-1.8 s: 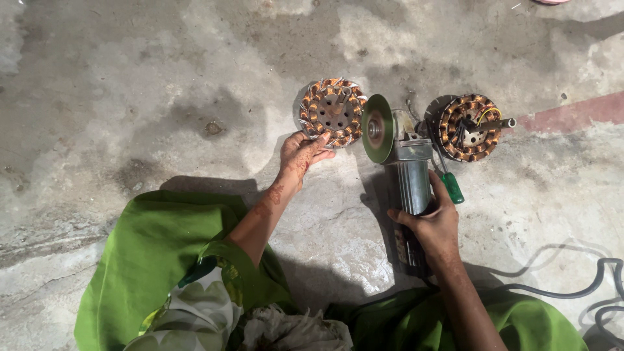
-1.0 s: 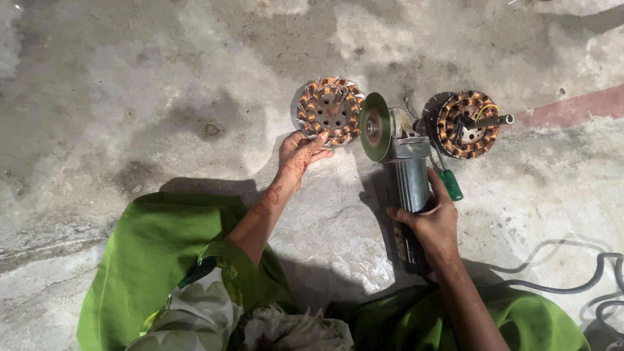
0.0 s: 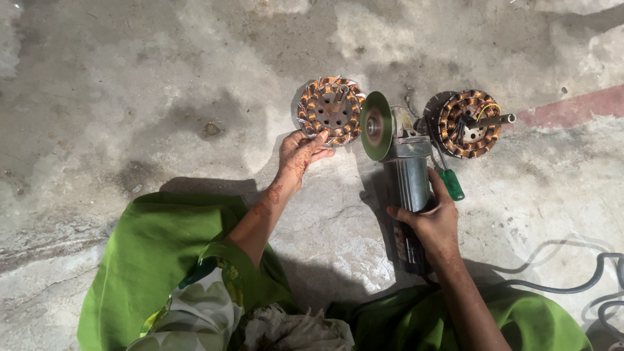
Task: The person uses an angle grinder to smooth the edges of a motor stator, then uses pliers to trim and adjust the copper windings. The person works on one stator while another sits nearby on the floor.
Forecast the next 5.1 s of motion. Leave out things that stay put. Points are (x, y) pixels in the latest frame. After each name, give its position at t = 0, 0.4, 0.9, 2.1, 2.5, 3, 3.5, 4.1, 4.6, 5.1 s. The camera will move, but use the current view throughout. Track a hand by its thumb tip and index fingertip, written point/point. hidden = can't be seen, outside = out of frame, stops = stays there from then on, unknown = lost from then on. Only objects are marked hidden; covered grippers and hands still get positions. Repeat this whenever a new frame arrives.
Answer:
angle grinder with green disc: (409, 178) (409, 179) (410, 179) (411, 175) (411, 178) (429, 185) (502, 204) (465, 191) (451, 181) (463, 182)
copper-wound stator with white insulation: (331, 113) (332, 113) (331, 113) (332, 112) (332, 113) (324, 116) (330, 131) stops
left hand: (324, 133)/(324, 136) (325, 133)/(325, 135) (325, 133)/(325, 134) (325, 134)/(324, 135) (325, 135)/(324, 136) (318, 134)/(317, 134) (395, 254)/(398, 225) (406, 280)/(412, 220) (393, 266)/(424, 230) (389, 261)/(409, 211)
right hand: (390, 213)/(427, 168) (389, 214)/(426, 169) (390, 215)/(425, 169) (389, 211)/(426, 166) (391, 215)/(427, 168) (422, 210)/(431, 183) (491, 222)/(464, 200) (453, 214)/(454, 180) (441, 205)/(445, 172) (456, 206)/(456, 176)

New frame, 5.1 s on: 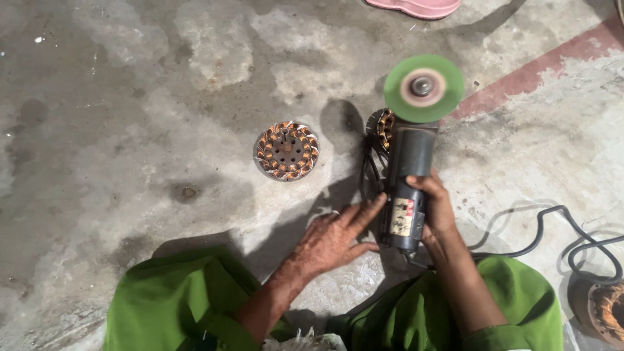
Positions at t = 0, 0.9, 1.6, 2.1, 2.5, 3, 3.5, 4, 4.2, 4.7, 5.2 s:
angle grinder with green disc: (411, 160) (519, 175) (520, 181) (515, 184) stops
copper-wound stator with white insulation: (288, 151) (288, 151) (288, 151) (288, 151) (288, 151) (288, 151) (290, 142) stops
dark metal pliers: (371, 171) (371, 171) (371, 171) (371, 171) (371, 171) (371, 171) (371, 171) (371, 171) (369, 157) (345, 180) (334, 191)
left hand: (375, 249)/(377, 198) (322, 206)/(318, 177) (325, 208)/(323, 180) (320, 206)/(315, 179) (317, 204)/(311, 175) (306, 186)/(298, 162) (277, 166)/(251, 150) (274, 160)/(238, 147) (284, 158)/(248, 140) (281, 153)/(260, 143) (280, 157)/(270, 143)
right hand: (412, 181)/(409, 158) (526, 166)/(512, 159) (535, 170)/(512, 164) (528, 170)/(495, 174) (516, 172)/(501, 199) (456, 186)/(473, 175) (354, 187)/(363, 151) (356, 182)/(374, 151) (359, 183)/(375, 155) (345, 197)/(348, 194) (343, 202)/(332, 200)

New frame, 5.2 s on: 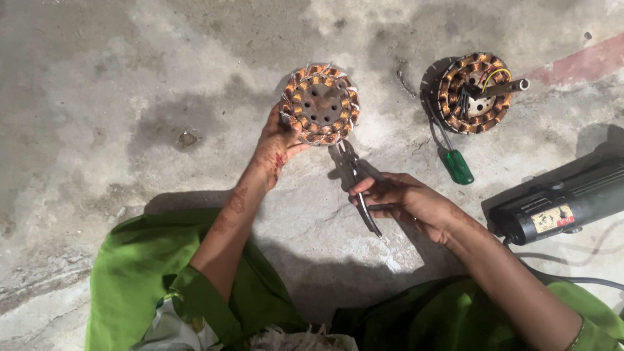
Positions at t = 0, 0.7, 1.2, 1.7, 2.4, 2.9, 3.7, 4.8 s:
left hand: (300, 122)/(290, 100) (303, 127)/(290, 106) (299, 125)/(290, 106) (304, 124)/(293, 101) (293, 116)/(289, 103) (293, 117)/(288, 100) (292, 112)/(284, 99) (292, 119)/(286, 105)
right hand: (371, 197)/(357, 190) (383, 203)/(373, 192) (382, 201)/(369, 183) (383, 195)/(370, 184) (363, 176)/(343, 179) (361, 182)/(339, 174) (352, 174)/(337, 174) (355, 192)/(352, 186)

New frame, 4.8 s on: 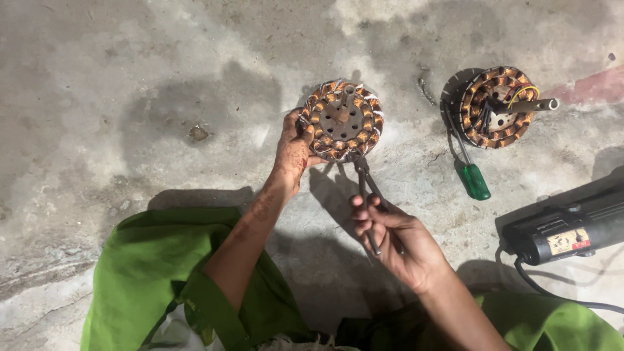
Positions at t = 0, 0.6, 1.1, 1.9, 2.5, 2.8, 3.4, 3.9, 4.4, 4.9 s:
dark metal pliers: (373, 200) (364, 205) (349, 206) (355, 201) (351, 212) (349, 203) (352, 202) (347, 203) (346, 202) (361, 198)
left hand: (309, 125)/(302, 109) (310, 126)/(302, 114) (310, 128)/(304, 114) (311, 128)/(304, 115) (318, 127)/(308, 109) (318, 127)/(308, 110) (315, 128)/(309, 110) (318, 134)/(310, 110) (312, 131)/(304, 117) (313, 130)/(304, 120)
right hand: (373, 207)/(370, 201) (372, 261)/(340, 204) (365, 246)/(326, 206) (357, 204)/(353, 202) (360, 254)/(335, 218) (360, 240)/(327, 202) (356, 204)/(331, 200) (357, 194)/(335, 201) (353, 195)/(333, 206) (366, 195)/(340, 193)

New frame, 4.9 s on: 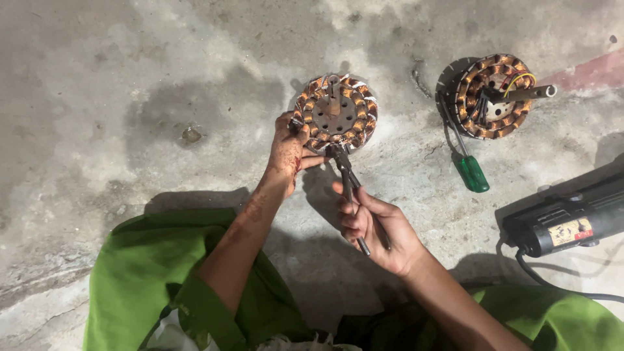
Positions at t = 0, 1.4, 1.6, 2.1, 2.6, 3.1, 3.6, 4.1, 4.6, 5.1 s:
dark metal pliers: (356, 192) (341, 193) (343, 193) (357, 186) (359, 190) (351, 194) (360, 191) (359, 195) (362, 193) (363, 199)
left hand: (307, 125)/(298, 115) (316, 128)/(305, 124) (315, 130)/(302, 125) (323, 137)/(313, 128) (331, 136)/(317, 130) (332, 134)/(316, 126) (334, 137)/(316, 126) (335, 142)/(320, 130) (326, 133)/(320, 127) (333, 135)/(324, 129)
right hand: (361, 189)/(335, 188) (357, 223)/(324, 182) (353, 205)/(323, 177) (365, 179)/(356, 189) (356, 192)/(343, 186) (356, 197)/(335, 193) (372, 184)/(348, 194) (365, 179)/(350, 192) (372, 178)/(363, 188) (364, 204)/(354, 196)

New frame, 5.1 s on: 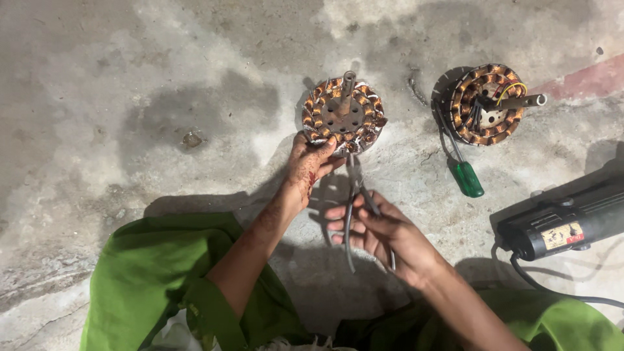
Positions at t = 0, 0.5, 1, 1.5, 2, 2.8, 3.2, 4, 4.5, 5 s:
angle grinder with green disc: (591, 215) (591, 215) (591, 215) (591, 215) (591, 215) (591, 215) (591, 215) (591, 215) (606, 222) (612, 225)
copper-wound stator with white insulation: (342, 117) (343, 117) (343, 117) (345, 118) (346, 119) (343, 117) (341, 118) (345, 120) (344, 125) (344, 138)
dark metal pliers: (362, 203) (358, 193) (358, 194) (362, 191) (364, 199) (360, 195) (364, 199) (397, 204) (391, 202) (391, 202)
left hand: (332, 140)/(323, 134) (327, 136)/(326, 135) (313, 126)/(333, 147) (323, 138)/(332, 139) (326, 144)/(329, 137) (324, 140)/(324, 129) (316, 132)/(321, 135) (329, 138)/(329, 135) (328, 142)/(331, 144) (337, 159)/(305, 130)
right hand: (363, 208)/(353, 201) (363, 191)/(346, 180) (367, 193)/(352, 180) (373, 183)/(362, 172) (370, 176)/(366, 195) (354, 188)/(350, 191) (346, 206)/(351, 196) (405, 232)/(404, 209) (540, 220)/(600, 217) (559, 210)/(557, 217)

